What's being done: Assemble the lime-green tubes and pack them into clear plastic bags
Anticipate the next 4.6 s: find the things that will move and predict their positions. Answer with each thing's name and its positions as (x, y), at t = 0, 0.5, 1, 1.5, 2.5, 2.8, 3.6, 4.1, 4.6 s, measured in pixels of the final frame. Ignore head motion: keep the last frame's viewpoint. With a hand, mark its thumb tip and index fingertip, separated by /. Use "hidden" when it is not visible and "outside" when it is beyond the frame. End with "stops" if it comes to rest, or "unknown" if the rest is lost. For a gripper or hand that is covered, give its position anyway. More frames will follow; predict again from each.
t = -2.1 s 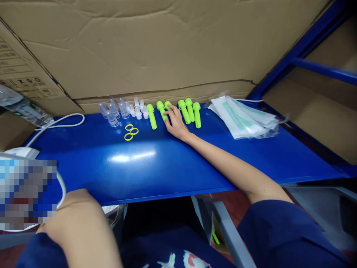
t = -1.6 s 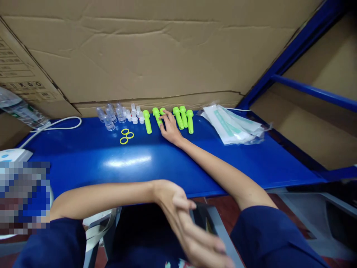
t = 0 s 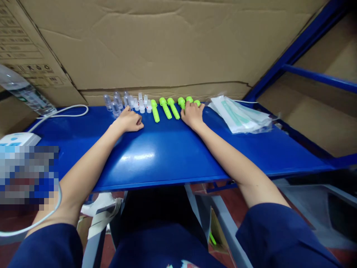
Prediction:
lime-green tube: (182, 105) (183, 103) (185, 93) (183, 92) (169, 88) (165, 106) (165, 110) (166, 111) (166, 117)
yellow rubber ring: hidden hidden (143, 117) (145, 117) (150, 103) (152, 98) (153, 107) (153, 107) (156, 112)
left hand: (141, 124)/(136, 126) (143, 122)/(140, 125) (143, 117)/(141, 122) (144, 118)/(142, 123) (154, 104)/(152, 109) (150, 99)/(151, 102) (155, 112)/(153, 111) (154, 111)/(152, 108) (158, 118)/(157, 111)
right hand: (182, 108)/(184, 106) (180, 106)/(183, 103) (184, 103)/(188, 92) (181, 106)/(185, 93) (175, 100)/(172, 85) (172, 113)/(166, 104) (171, 119)/(166, 109) (171, 120)/(166, 110) (169, 124)/(164, 114)

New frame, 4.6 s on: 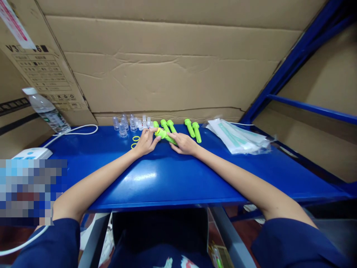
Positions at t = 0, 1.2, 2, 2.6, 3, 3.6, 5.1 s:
lime-green tube: (166, 137) (168, 139) (171, 150) stops
yellow rubber ring: (158, 132) (160, 133) (161, 134) (163, 134) stops
left hand: (159, 137)/(159, 131) (162, 138)/(158, 139) (160, 135)/(160, 135) (162, 137)/(162, 135) (163, 134)/(165, 131) (165, 133)/(164, 132) (167, 133)/(164, 133)
right hand: (170, 143)/(165, 134) (172, 144)/(167, 135) (160, 144)/(158, 133) (161, 145)/(161, 134) (162, 142)/(163, 131) (162, 140)/(163, 128) (161, 139)/(165, 131)

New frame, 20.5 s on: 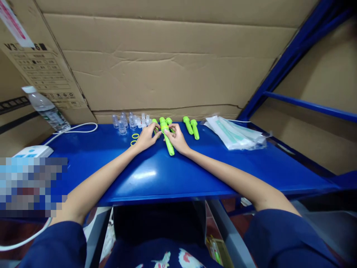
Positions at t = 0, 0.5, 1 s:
right hand: (163, 131)/(168, 128) (161, 134)/(168, 126) (159, 139)/(167, 130)

